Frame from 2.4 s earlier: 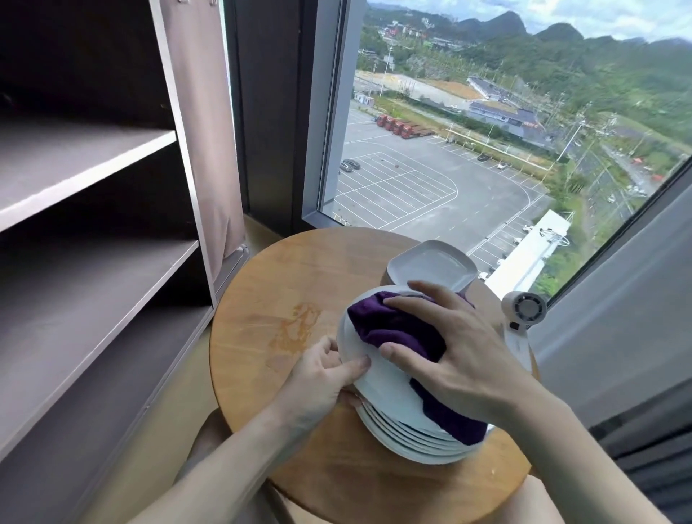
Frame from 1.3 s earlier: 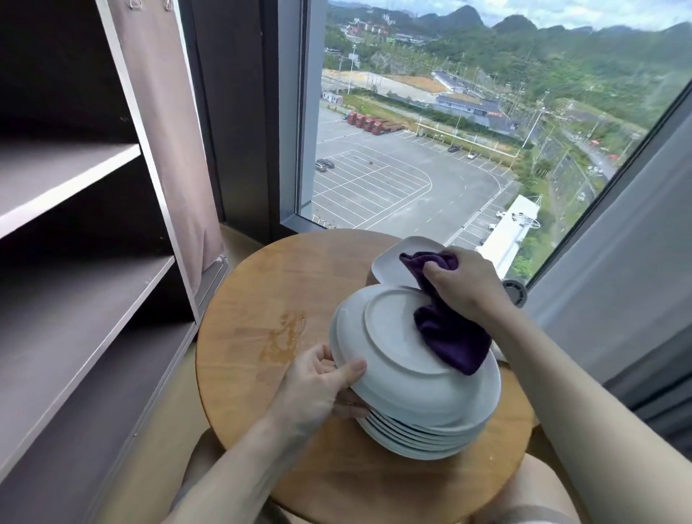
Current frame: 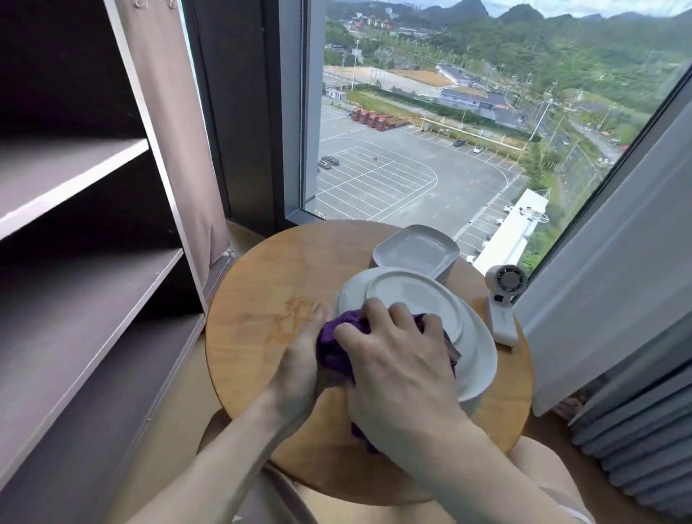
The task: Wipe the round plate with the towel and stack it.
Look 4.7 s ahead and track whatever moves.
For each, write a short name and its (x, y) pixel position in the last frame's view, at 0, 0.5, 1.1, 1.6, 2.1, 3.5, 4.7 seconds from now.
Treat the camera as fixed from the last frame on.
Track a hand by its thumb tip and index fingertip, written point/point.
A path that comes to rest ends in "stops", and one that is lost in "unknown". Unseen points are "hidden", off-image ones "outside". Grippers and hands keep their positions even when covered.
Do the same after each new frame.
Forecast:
purple towel: (341, 346) (396, 330) (436, 351) (385, 310) (439, 360) (446, 358) (386, 346)
left hand: (323, 302)/(369, 319) (356, 327)/(366, 338) (374, 347)/(352, 333) (384, 346)/(356, 334) (372, 352)/(354, 336) (378, 346)/(355, 334) (376, 340)/(352, 333)
right hand: (355, 377)/(349, 352) (382, 269)/(372, 260) (434, 308)/(428, 299) (371, 319)/(391, 310) (402, 286)/(411, 283) (436, 304)/(435, 294) (355, 285)/(353, 270)

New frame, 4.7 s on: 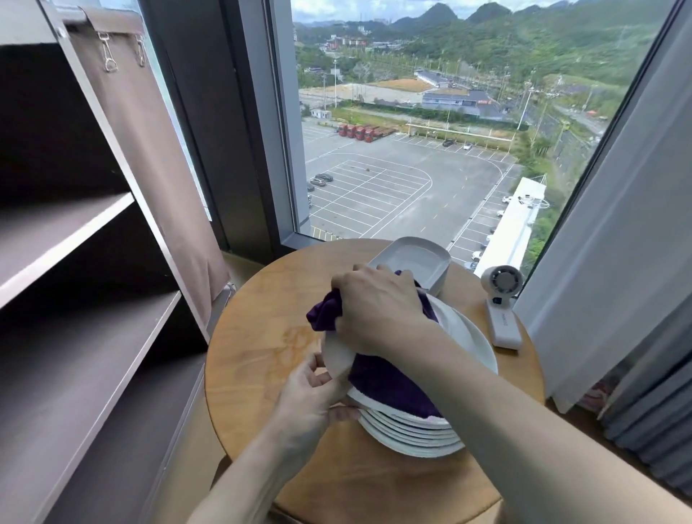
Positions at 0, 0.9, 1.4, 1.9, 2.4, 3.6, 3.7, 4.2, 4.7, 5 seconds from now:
purple towel: (381, 373) (454, 369) (464, 382) (465, 385) (458, 385) (460, 388) (460, 389) (419, 390) (382, 351) (436, 376)
round white plate: (402, 346) (389, 345) (371, 338) (277, 308) (260, 316) (275, 365) (276, 367) (271, 373) stops
left hand: (366, 370)/(346, 361) (358, 368)/(344, 350) (333, 361)/(326, 330) (231, 330)/(231, 307) (259, 350)/(245, 325) (274, 431)/(300, 418) (294, 433)/(305, 419) (382, 359)/(362, 315) (373, 371)/(348, 313) (375, 373)/(354, 314)
right hand: (342, 313)/(339, 299) (442, 366)/(441, 315) (451, 390)/(452, 331) (460, 394)/(456, 334) (451, 393)/(452, 335) (454, 390)/(454, 332) (455, 389)/(452, 332) (407, 376)/(401, 361) (369, 348)/(358, 331) (395, 327)/(387, 305)

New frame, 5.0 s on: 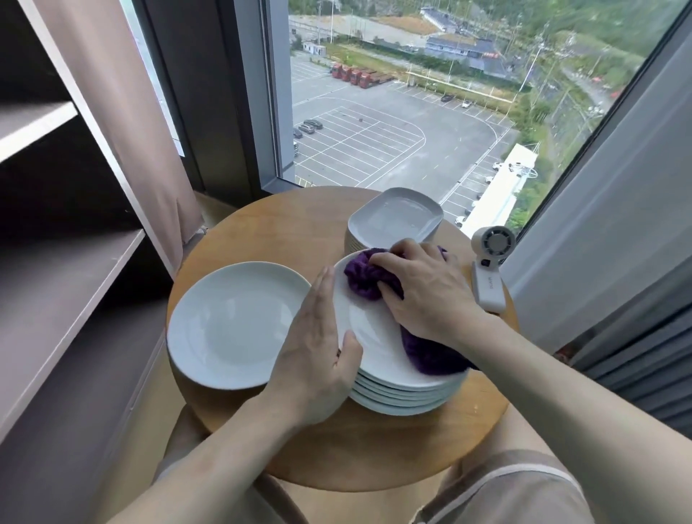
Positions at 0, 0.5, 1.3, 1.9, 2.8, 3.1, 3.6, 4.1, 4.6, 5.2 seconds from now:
purple towel: (416, 335) (392, 342) (370, 281) (393, 327) (400, 303) (402, 337) (358, 314) (403, 303) (394, 358) (420, 361)
left hand: (353, 329)/(334, 264) (359, 323)/(334, 264) (376, 368)/(328, 260) (379, 377)/(333, 262) (379, 377)/(356, 301) (380, 380)/(343, 278) (382, 401)/(342, 261) (380, 393)/(351, 289) (382, 392)/(339, 272) (385, 389)/(350, 281)
right hand: (378, 281)/(371, 258) (402, 331)/(384, 325) (372, 275)/(374, 266) (391, 311)/(397, 317) (382, 296)/(398, 274) (375, 348)/(392, 286) (345, 326)/(339, 282) (387, 298)/(396, 268) (363, 365)/(363, 317) (418, 406)/(408, 324)

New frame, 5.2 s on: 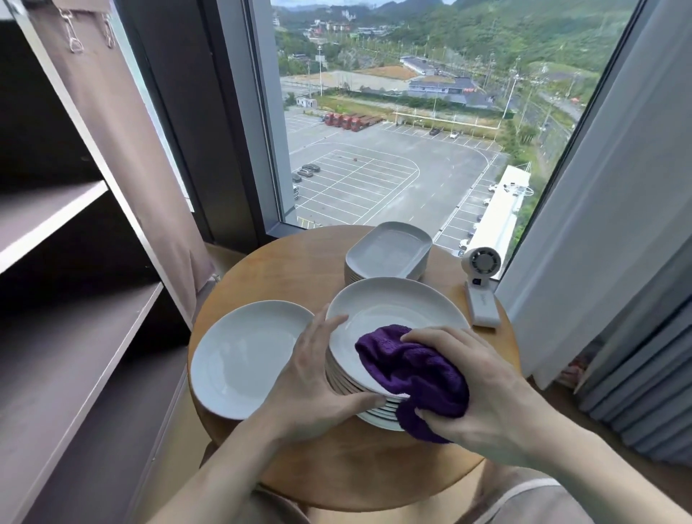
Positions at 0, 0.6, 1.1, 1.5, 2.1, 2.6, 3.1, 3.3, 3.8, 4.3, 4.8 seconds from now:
purple towel: (416, 373) (451, 370) (456, 368) (447, 369) (454, 366) (523, 335) (498, 348) (496, 353) (442, 359) (327, 339) (315, 307)
round white plate: (395, 333) (395, 333) (395, 333) (393, 334) (386, 330) (409, 326) (383, 298) (376, 310) (376, 340) (366, 322) (370, 342)
left hand: (389, 403)/(351, 309) (386, 402)/(353, 316) (373, 359)/(348, 310) (378, 406)/(370, 327) (345, 368)/(360, 339) (403, 361)/(397, 348) (339, 297)/(352, 282) (329, 296)/(349, 289) (321, 309)/(344, 307) (291, 309)/(342, 310) (297, 302)/(334, 295)
right hand: (420, 415)/(403, 341) (437, 395)/(456, 330) (442, 392)/(464, 329) (438, 389)/(457, 332) (444, 382)/(469, 326) (499, 338)/(545, 295) (473, 363)/(507, 313) (471, 363)/(504, 312) (432, 393)/(442, 324) (351, 392)/(326, 356) (312, 302)/(308, 279)

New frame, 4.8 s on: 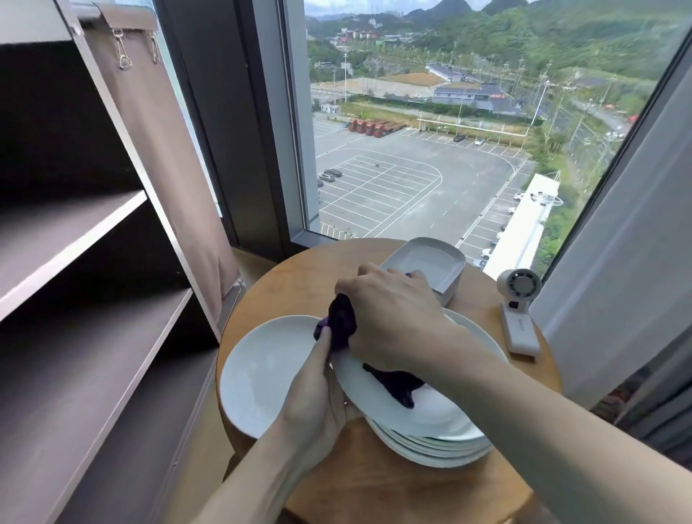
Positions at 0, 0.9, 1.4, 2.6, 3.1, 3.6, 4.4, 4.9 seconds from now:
purple towel: (348, 330) (299, 315) (378, 316) (382, 359) (443, 346) (388, 370) (416, 323) (486, 381)
round white plate: (402, 367) (411, 353) (414, 368) (411, 357) (412, 358) (409, 355) (412, 364) (409, 363)
left hand: (330, 324)/(367, 318) (357, 380)/(373, 360) (373, 364)/(376, 343) (383, 355)/(386, 344) (380, 353)/(379, 331) (379, 355)/(383, 350) (371, 360)/(376, 344) (372, 358)/(374, 343)
right hand: (346, 325)/(341, 301) (308, 323)/(302, 290) (367, 288)/(372, 278) (372, 365)/(379, 329) (444, 345)/(446, 321) (382, 379)/(373, 335) (414, 321)/(422, 292) (490, 395)/(487, 338)

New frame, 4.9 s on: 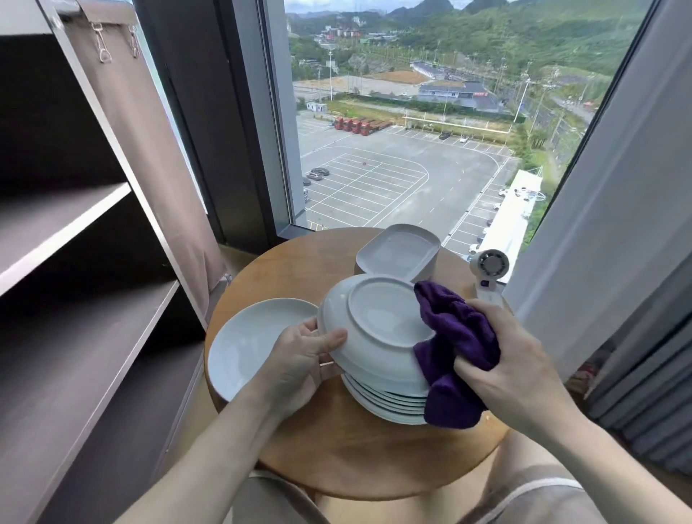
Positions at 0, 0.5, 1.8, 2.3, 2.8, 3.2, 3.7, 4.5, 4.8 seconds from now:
purple towel: (454, 346) (446, 349) (440, 348) (440, 348) (440, 349) (428, 356) (381, 359) (410, 325) (415, 343)
round white plate: (384, 333) (356, 298) (283, 323) (278, 335) (273, 343) stops
left hand: (349, 329)/(352, 319) (339, 313)/(327, 278) (272, 370)/(289, 352) (277, 387)/(297, 356) (264, 395)/(294, 371) (335, 369)/(323, 314) (388, 392)/(339, 311) stops
right hand: (458, 360)/(455, 307) (449, 359)/(450, 306) (441, 359)/(444, 308) (440, 360)/(446, 307) (440, 357)/(446, 308) (426, 358)/(425, 317) (378, 359)/(370, 336) (407, 325)/(415, 302) (413, 346)/(420, 321)

